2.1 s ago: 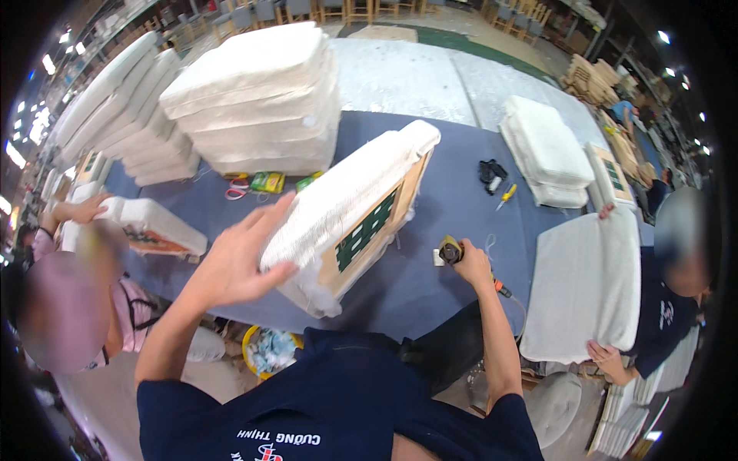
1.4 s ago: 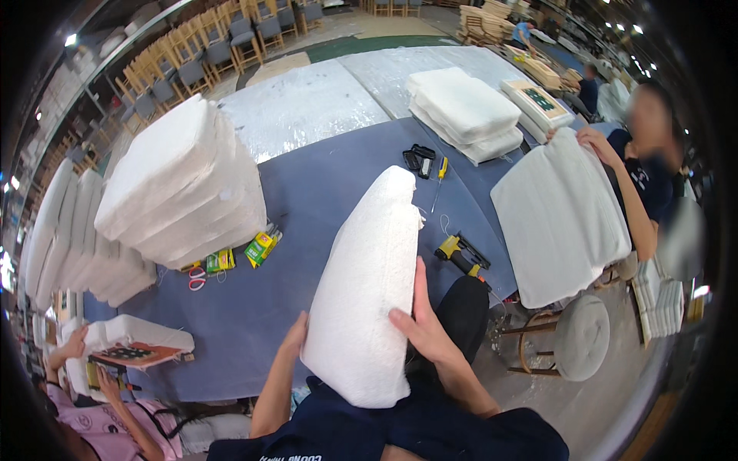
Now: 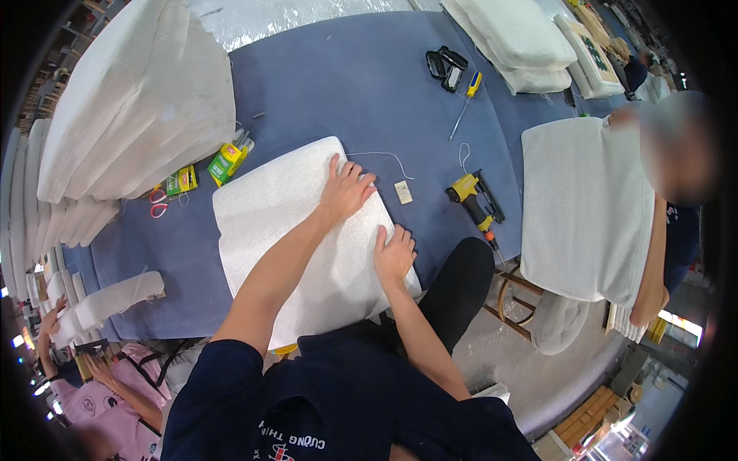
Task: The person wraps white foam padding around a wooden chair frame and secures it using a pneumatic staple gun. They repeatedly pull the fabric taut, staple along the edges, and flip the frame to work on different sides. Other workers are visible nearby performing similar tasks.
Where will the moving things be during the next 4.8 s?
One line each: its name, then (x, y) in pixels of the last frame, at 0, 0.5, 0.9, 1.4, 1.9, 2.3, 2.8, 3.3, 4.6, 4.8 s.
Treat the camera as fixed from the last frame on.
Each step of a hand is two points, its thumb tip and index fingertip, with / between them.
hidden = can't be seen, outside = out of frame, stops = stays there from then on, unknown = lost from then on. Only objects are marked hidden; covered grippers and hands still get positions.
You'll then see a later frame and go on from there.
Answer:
white upholstered wooden seat frame: (311, 242) (313, 239) (301, 239) (301, 243) (311, 239) (308, 240) (304, 242) (308, 237) (302, 255) (302, 255)
left hand: (374, 190)/(372, 178) (319, 189)/(309, 167) (259, 224)/(239, 205) (264, 225)/(244, 205) (254, 246)/(233, 232) (238, 294)/(244, 289) (240, 275)/(244, 279) (231, 257)/(231, 259) (268, 437)/(290, 409) outside
right hand: (381, 228)/(397, 228) (391, 223)/(403, 218) (308, 206)/(302, 181) (256, 180)/(258, 168) (376, 246)/(381, 218) (401, 226)/(409, 210) (377, 224)/(389, 201) (362, 270)/(351, 248) (437, 289)/(442, 273) (383, 365)/(370, 347)

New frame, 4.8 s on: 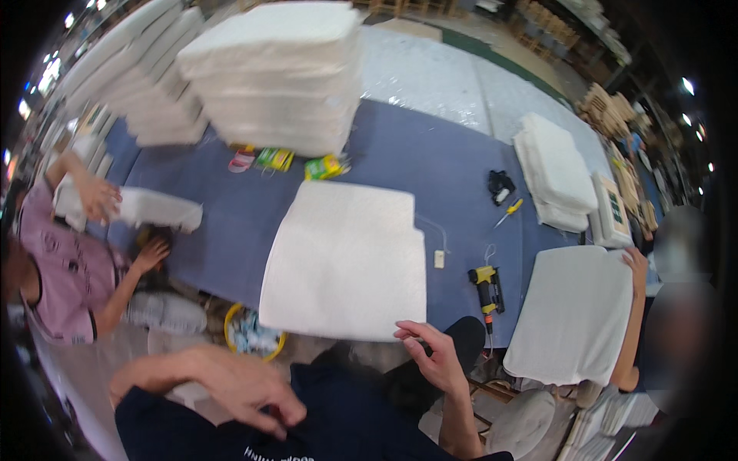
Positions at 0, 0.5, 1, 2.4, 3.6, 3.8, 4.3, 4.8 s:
white upholstered wooden seat frame: (348, 263) (348, 263) (347, 260) (333, 228) (325, 208) (309, 218) (298, 211) (299, 214)
yellow pneumatic staple gun: (487, 289) (487, 289) (487, 289) (487, 289) (487, 289) (487, 289) (486, 276) (437, 178)
left hand: (278, 435)/(280, 418) (294, 406)/(288, 394) (264, 273)/(264, 270) (344, 255)/(355, 187) (411, 172)/(420, 126) (387, 150)/(387, 110) (385, 138)/(389, 100) (379, 142)/(389, 101)
right hand: (403, 350)/(402, 328) outside/(344, 445) (412, 287)/(419, 287) (429, 243)/(390, 251) (412, 183)/(396, 199) (443, 230)/(442, 227) (484, 282)/(498, 265) (413, 189)/(414, 182)

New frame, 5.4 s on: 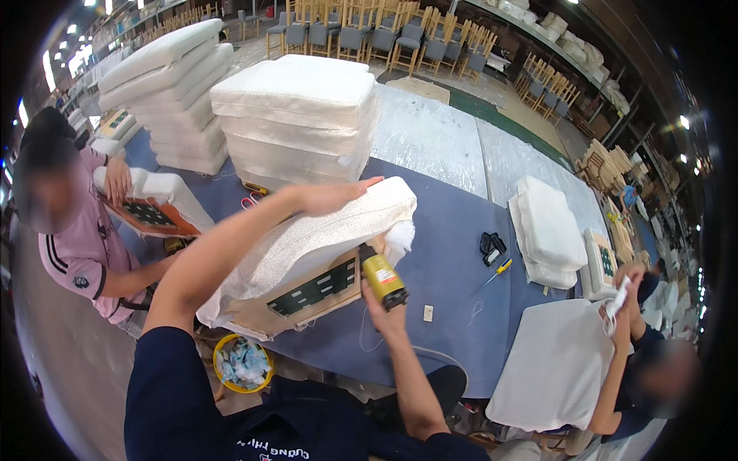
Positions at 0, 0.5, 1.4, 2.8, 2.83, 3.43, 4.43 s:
white upholstered wooden seat frame: (314, 259) (321, 258) (324, 281) (368, 307) (368, 307) (352, 289) (311, 261)
yellow pneumatic staple gun: (382, 277) (370, 269) (465, 328) (465, 328) (465, 328) (465, 328) (460, 321)
left hand: (373, 195)/(383, 173) (364, 195)/(374, 174) (336, 235)/(344, 191) (414, 248)/(432, 223) (412, 242)/(429, 218) (405, 248)/(425, 231) (338, 192)/(341, 160)
right hand: (364, 281)/(371, 275) (349, 283)/(359, 266) (385, 254)/(371, 246) (442, 259)/(419, 249) (441, 259)/(418, 249) (429, 243)/(406, 237) (447, 324)/(467, 301)

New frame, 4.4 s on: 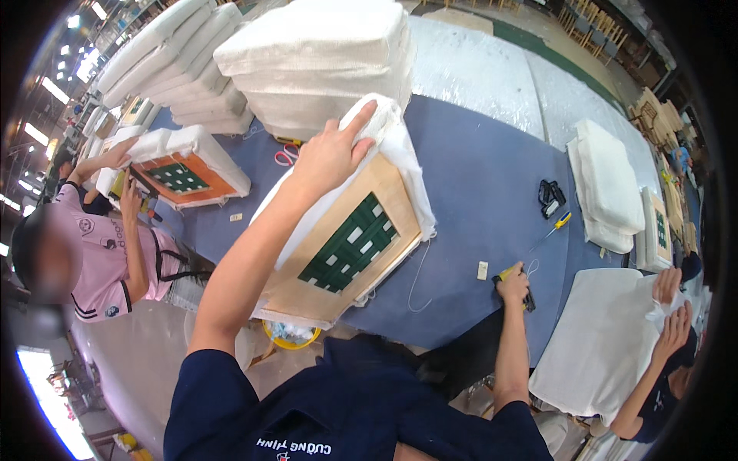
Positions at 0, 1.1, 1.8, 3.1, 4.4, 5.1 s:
yellow pneumatic staple gun: (514, 285) (435, 162) (391, 232) (377, 231) (375, 225) (374, 233)
left hand: (369, 142)/(370, 104) (377, 157)/(390, 108) (344, 128)/(356, 115) (319, 146)/(327, 127) (326, 172)/(320, 141) (329, 211)/(337, 152)
right hand: (502, 283)/(524, 259) (411, 179)/(413, 162) (373, 246)/(385, 222) (367, 244)/(374, 227) (359, 250)/(374, 222) (365, 251)/(369, 230)

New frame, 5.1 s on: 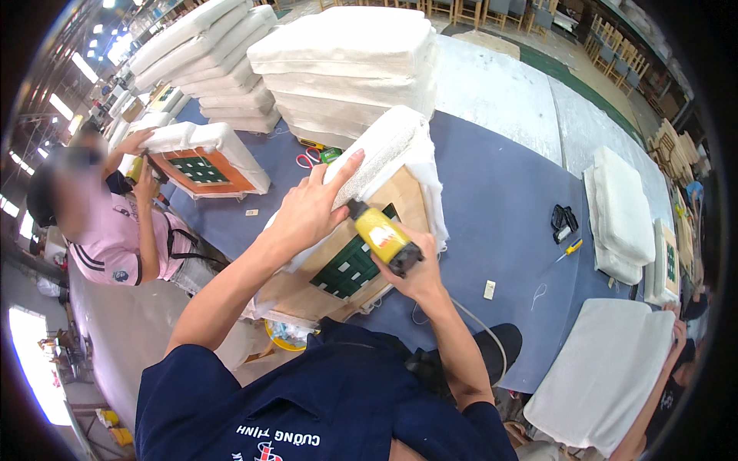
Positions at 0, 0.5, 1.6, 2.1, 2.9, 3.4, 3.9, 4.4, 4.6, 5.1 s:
white upholstered wooden seat frame: (352, 225) (333, 241) (398, 236) (403, 239) (388, 242) (398, 218) (413, 199) (411, 214) (395, 222) (378, 268)
yellow pneumatic staple gun: (385, 237) (433, 270) (438, 295) (465, 315) (472, 308) stops
strip of metal staples: hidden hidden hidden hidden hidden (411, 169) (435, 181) (490, 303) hidden hidden
left hand: (343, 212)/(357, 155) (350, 202)/(354, 159) (355, 223)/(368, 173) (364, 231)/(372, 178) (408, 298)/(427, 231) (399, 286)/(416, 224) (385, 264)/(399, 197) (371, 263)/(385, 195) (388, 277)/(401, 207) (430, 287)/(443, 223)
right hand: (375, 254)/(380, 234) (419, 286)/(442, 261) (455, 316)/(457, 319) (485, 351)/(493, 338) (496, 263)/(500, 251) (448, 189)/(448, 182) (442, 196)/(443, 187) (495, 315)/(495, 312) (495, 298)/(497, 298) (504, 277)/(508, 278)

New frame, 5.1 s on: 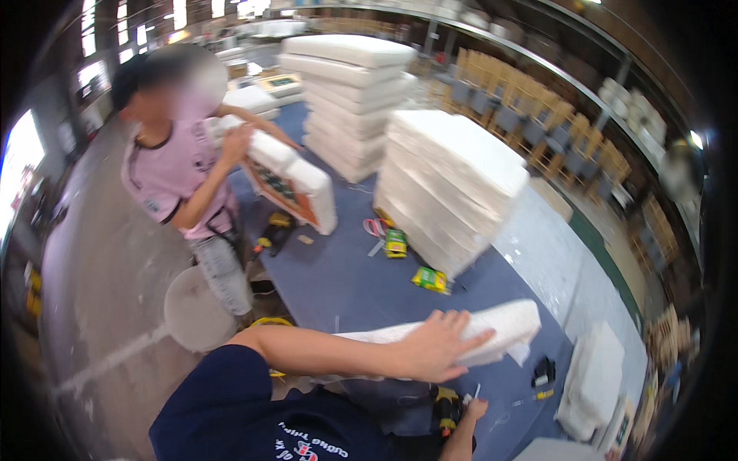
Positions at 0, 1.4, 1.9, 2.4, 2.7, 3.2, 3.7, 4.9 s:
white upholstered wooden seat frame: (432, 340) (460, 344) (465, 342) (458, 323) (435, 322) (436, 323) (454, 335) (459, 336)
yellow pneumatic staple gun: (446, 409) (447, 409) (440, 410) (441, 412) (437, 410) (450, 402) (457, 387) (457, 399)
left hand: (461, 368)/(495, 327) (446, 356)/(481, 321) (448, 358)/(485, 323) (454, 355)/(486, 315) (453, 350)/(483, 312) (456, 352)/(486, 314) (452, 351)/(485, 315) (450, 353)/(484, 319)
right hand: (477, 396)/(480, 399) (457, 427)/(473, 423) (465, 411)/(463, 410) (460, 411)/(459, 413) (454, 408)/(450, 408) (460, 401)/(461, 401) (449, 400)/(459, 393) (454, 401)/(467, 397)

